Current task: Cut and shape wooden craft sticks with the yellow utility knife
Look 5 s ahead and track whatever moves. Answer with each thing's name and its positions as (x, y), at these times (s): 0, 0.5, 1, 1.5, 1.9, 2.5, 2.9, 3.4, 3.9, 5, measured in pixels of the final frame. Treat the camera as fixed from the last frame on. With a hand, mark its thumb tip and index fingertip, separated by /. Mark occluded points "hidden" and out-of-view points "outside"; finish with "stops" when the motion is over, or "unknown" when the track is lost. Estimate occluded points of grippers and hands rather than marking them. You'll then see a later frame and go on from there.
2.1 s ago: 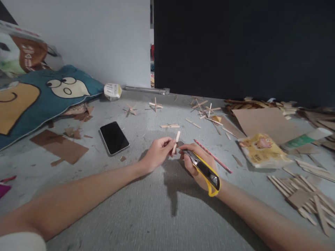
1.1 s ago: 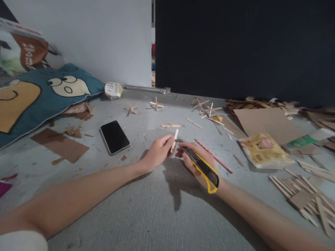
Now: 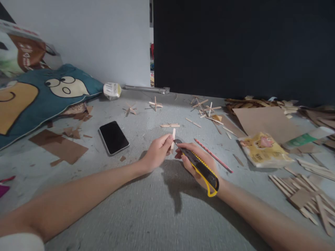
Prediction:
yellow and black utility knife: (201, 169) (202, 170) (201, 168) (202, 164) (202, 162) (202, 158) (212, 157) (192, 163) (192, 163) (198, 155)
wooden craft stick: (173, 139) (172, 140) (171, 139) (170, 138) (170, 138) (170, 138) (169, 138) (179, 148) (181, 145) (176, 141)
left hand: (176, 135)/(168, 148) (174, 134)/(169, 147) (174, 133)/(169, 146) (172, 132)/(169, 145) (172, 131)/(169, 144) (172, 131)/(168, 144) (171, 133)/(166, 148) (180, 144)/(173, 158) (179, 159)/(178, 159) (177, 149)/(170, 155)
right hand: (182, 156)/(177, 148) (180, 157)/(176, 148) (180, 156)/(176, 147) (180, 155)/(178, 144) (182, 153)/(178, 142) (186, 149)/(180, 140) (191, 148)/(186, 141) (180, 155)/(180, 155) (183, 157)/(181, 154) (188, 145)/(188, 145)

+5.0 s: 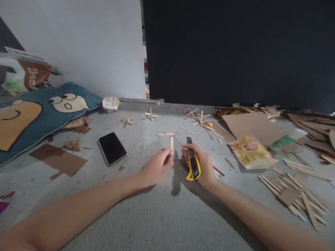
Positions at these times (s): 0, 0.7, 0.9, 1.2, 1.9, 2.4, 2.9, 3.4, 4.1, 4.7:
yellow and black utility knife: (192, 161) (189, 169) (189, 169) (189, 168) (194, 163) (191, 166) (193, 165) (189, 177) (192, 169) (203, 176)
wooden craft stick: (172, 149) (175, 152) (175, 153) (176, 153) (175, 151) (178, 154) (177, 153) (169, 145) (178, 151) (172, 145)
left hand: (173, 156)/(167, 163) (174, 161)/(171, 168) (175, 161)/(173, 168) (174, 162)/(173, 168) (174, 158)/(167, 164) (175, 161)/(172, 169) (174, 162)/(172, 169) (170, 151)/(165, 158) (175, 161)/(173, 167) (174, 152)/(169, 162)
right hand: (182, 152)/(183, 152) (178, 162)/(176, 159) (178, 159)/(177, 160) (178, 160)/(178, 158) (182, 151)/(182, 152) (178, 158)/(179, 159) (177, 156)/(180, 158) (172, 166)/(175, 166) (177, 158)/(180, 156) (185, 160)/(187, 147)

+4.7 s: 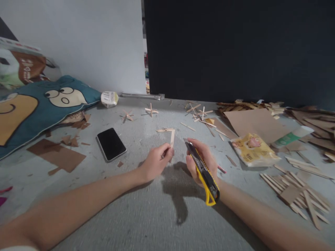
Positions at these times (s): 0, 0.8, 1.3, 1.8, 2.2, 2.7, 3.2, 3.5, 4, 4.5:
yellow and black utility knife: (203, 173) (201, 175) (200, 175) (199, 172) (202, 169) (199, 169) (206, 161) (204, 159) (196, 168) (199, 161)
left hand: (174, 149)/(168, 159) (174, 151)/(176, 156) (172, 150)/(174, 157) (172, 151)/(174, 157) (173, 150)/(174, 156) (174, 146)/(176, 147) (173, 150)/(177, 149) (173, 148)/(176, 148) (172, 145)/(173, 147) (173, 144)/(172, 146)
right hand: (185, 157)/(187, 143) (182, 159)/(184, 154) (181, 160)/(183, 157) (180, 157)/(183, 157) (183, 152)/(185, 153) (180, 154)/(183, 152) (184, 148)/(186, 152) (183, 148)/(184, 150) (176, 156)/(181, 153) (179, 150)/(182, 149)

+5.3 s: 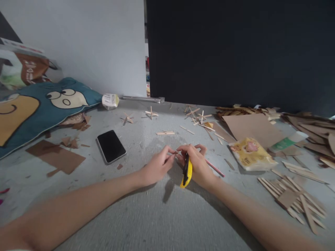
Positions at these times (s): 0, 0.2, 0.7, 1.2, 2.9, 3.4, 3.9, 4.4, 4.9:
yellow and black utility knife: (187, 170) (187, 170) (188, 170) (187, 170) (191, 158) (188, 161) (190, 165) (195, 166) (194, 172)
wooden craft stick: (176, 154) (176, 153) (176, 155) (175, 153) (177, 149) (181, 149) (165, 150) (174, 148) (173, 149)
left hand: (176, 155)/(175, 158) (177, 155)/(175, 159) (175, 157)/(174, 160) (175, 155)/(174, 160) (173, 151)/(168, 157) (173, 148)/(167, 156) (168, 142)/(164, 150) (169, 144)/(174, 150) (178, 153)/(175, 157)
right hand: (180, 154)/(177, 153) (180, 154)/(179, 155) (180, 154)/(179, 159) (179, 154)/(178, 159) (181, 148)/(183, 151) (178, 151)/(180, 150) (178, 152)/(177, 157) (181, 152)/(179, 154) (178, 155)/(180, 162)

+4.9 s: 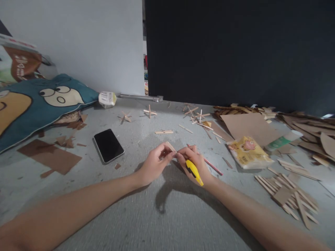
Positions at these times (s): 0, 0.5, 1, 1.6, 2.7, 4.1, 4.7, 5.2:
yellow and black utility knife: (193, 171) (189, 173) (200, 166) (183, 155) (177, 153) stops
wooden craft stick: (172, 149) (172, 149) (164, 141) (165, 140) (171, 146) stops
left hand: (177, 152)/(173, 156) (175, 150)/(172, 158) (169, 143)/(168, 146) (166, 141)/(166, 149) (172, 148)/(169, 158) (175, 149)/(170, 160) (175, 150)/(170, 160) (175, 156)/(171, 162)
right hand: (176, 155)/(178, 161) (175, 157)/(181, 167) (184, 153)/(180, 146) (179, 150)/(184, 131) (179, 157)/(173, 153) (183, 154)/(172, 149) (183, 154)/(173, 148) (182, 153)/(170, 147)

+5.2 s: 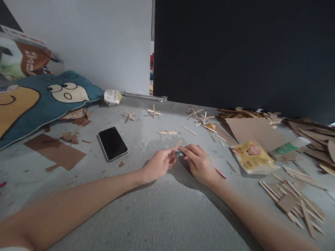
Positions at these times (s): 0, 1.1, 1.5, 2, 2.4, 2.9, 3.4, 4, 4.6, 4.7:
left hand: (179, 156)/(175, 162) (176, 160)/(180, 162) (173, 161)/(174, 163) (175, 159)/(175, 162) (174, 159)/(171, 162) (173, 160)/(170, 162) (173, 159)/(170, 162) (177, 154)/(169, 162) (173, 159)/(170, 162) (173, 160)/(170, 163)

